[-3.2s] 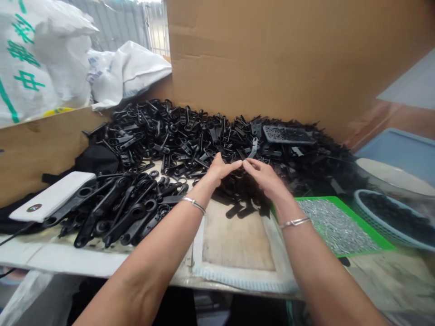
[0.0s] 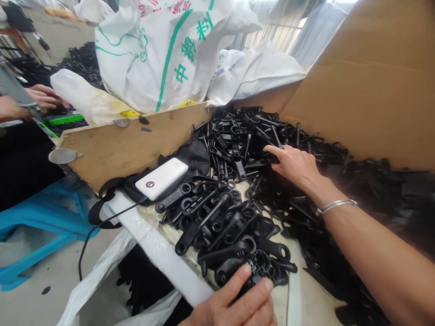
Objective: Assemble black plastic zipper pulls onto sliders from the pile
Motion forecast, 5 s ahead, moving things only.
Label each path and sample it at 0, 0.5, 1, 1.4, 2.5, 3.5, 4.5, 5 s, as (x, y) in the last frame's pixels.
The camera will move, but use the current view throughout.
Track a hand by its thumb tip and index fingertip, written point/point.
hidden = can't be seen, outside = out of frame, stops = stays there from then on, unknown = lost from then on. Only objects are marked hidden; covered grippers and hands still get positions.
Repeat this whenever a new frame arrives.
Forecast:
bunch of black plastic pulls: (273, 163) (325, 188) (404, 304) (368, 322) hidden hidden hidden hidden
left hand: (272, 315)/(270, 312) (270, 323)/(274, 316) (264, 320)/(284, 321) outside outside outside outside outside
right hand: (274, 163)/(266, 149) (338, 193)/(326, 178) (424, 322)/(391, 283) outside/(358, 310) outside outside outside unknown

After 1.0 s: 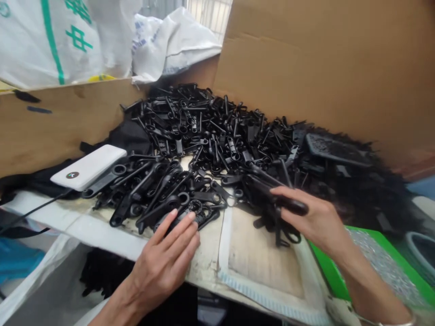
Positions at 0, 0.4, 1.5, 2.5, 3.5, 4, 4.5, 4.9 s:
bunch of black plastic pulls: (275, 201) (261, 221) hidden hidden hidden hidden hidden hidden
black plastic pull with ring end: hidden hidden (310, 248) (251, 264) (243, 269) (244, 284) (118, 156) (135, 157)
small black round insert: hidden hidden hidden (275, 229) (251, 250) (255, 270) hidden hidden
left hand: (189, 245)/(203, 239) (198, 253)/(214, 246) (270, 266)/(272, 246) (262, 261)/(264, 233) (260, 278)/(265, 256) (258, 293)/(269, 272) (127, 151)/(136, 149) (150, 153)/(151, 148)
right hand: (282, 206)/(270, 192) (270, 227)/(258, 216) (298, 252)/(288, 243) (282, 234)/(279, 214) (263, 271)/(252, 249) unknown

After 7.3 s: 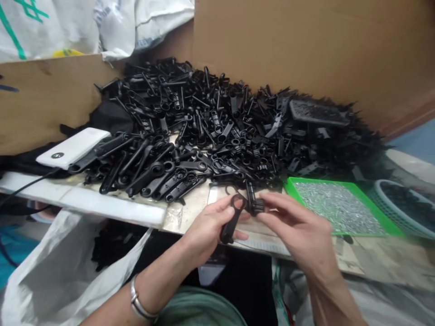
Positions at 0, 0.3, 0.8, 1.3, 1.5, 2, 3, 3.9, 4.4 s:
black plastic pull with ring end: (231, 220) (229, 221) (235, 211) (227, 219) (235, 227) (198, 199) (137, 153) stops
small black round insert: (257, 206) (237, 203) (242, 202) (236, 213) (241, 224) hidden hidden hidden hidden
black plastic pull with ring end: hidden hidden hidden hidden hidden hidden (243, 228) (229, 218) (229, 224)
left hand: (242, 204)/(252, 196) (241, 207)/(250, 194) (239, 208)/(247, 190) (238, 224)/(240, 202) (238, 233)/(245, 214) (198, 188)/(203, 163) (259, 240)/(268, 236) (242, 214)/(242, 197) (243, 218)/(244, 200)
right hand: (262, 211)/(263, 195) (243, 208)/(238, 197) (246, 210)/(243, 197) (242, 226)/(238, 208) (243, 230)/(235, 215) (240, 192)/(234, 186) (258, 227)/(250, 229) (275, 198)/(271, 194) (268, 205)/(265, 189)

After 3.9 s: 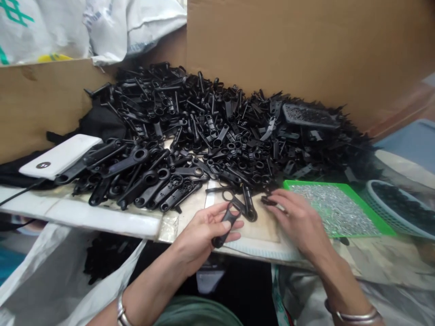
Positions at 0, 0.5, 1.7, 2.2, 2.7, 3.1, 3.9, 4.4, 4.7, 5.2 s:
black plastic pull with ring end: (225, 226) (225, 233) (231, 225) (234, 222) (236, 221) (234, 224) (231, 223) (97, 148) (111, 139) (107, 146)
small black round insert: (267, 200) (266, 205) (240, 216) (243, 214) (241, 213) (240, 217) (234, 220) hidden hidden hidden
left hand: (238, 223)/(238, 204) (239, 226)/(239, 207) (241, 237)/(247, 203) (236, 234)/(245, 204) (234, 235)/(245, 203) (242, 226)/(246, 203) (232, 233)/(243, 220) (125, 146)/(129, 135) (126, 142)/(118, 132) (107, 138)/(111, 132)
right hand: (270, 203)/(266, 199) (264, 210)/(260, 193) (243, 222)/(242, 214) (245, 222)/(244, 210) (246, 222)/(245, 209) (249, 229)/(242, 208) (236, 222)/(228, 220) (276, 205)/(274, 200) (278, 198)/(276, 195) (231, 181)/(231, 173)

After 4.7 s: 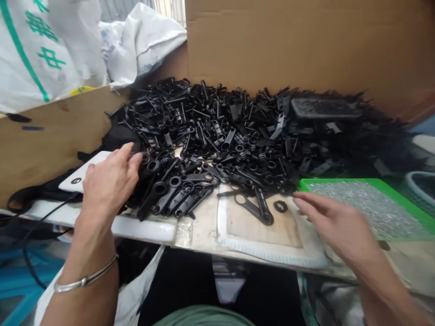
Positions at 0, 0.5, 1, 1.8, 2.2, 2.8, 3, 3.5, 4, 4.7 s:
black plastic pull with ring end: (129, 153) (127, 159) (116, 161) hidden hidden hidden hidden hidden hidden hidden
black plastic pull with ring end: hidden hidden (224, 171) (260, 173) (241, 223) (245, 239) (248, 239) (248, 241) (248, 232) (262, 256)
small black round insert: (281, 206) (281, 206) (281, 206) (281, 206) (281, 206) (285, 214) (283, 216) (289, 217) (253, 222) (268, 252)
left hand: (142, 155)/(135, 145) (126, 153)/(129, 147) (113, 157)/(116, 149) (216, 207)/(225, 197) (256, 218)/(255, 207) (257, 234)/(252, 214) (259, 235)/(254, 215) (260, 241)/(259, 213) (264, 242)/(270, 210) (270, 264)/(282, 258)
right hand: (297, 199)/(294, 196) (244, 183)/(243, 175) (229, 172)/(226, 170) (262, 176)/(257, 174) (249, 237)/(242, 249) (286, 214)/(274, 209) (287, 210)/(275, 213) (286, 221)/(281, 216) (263, 228)/(253, 217) (269, 255)/(264, 265)

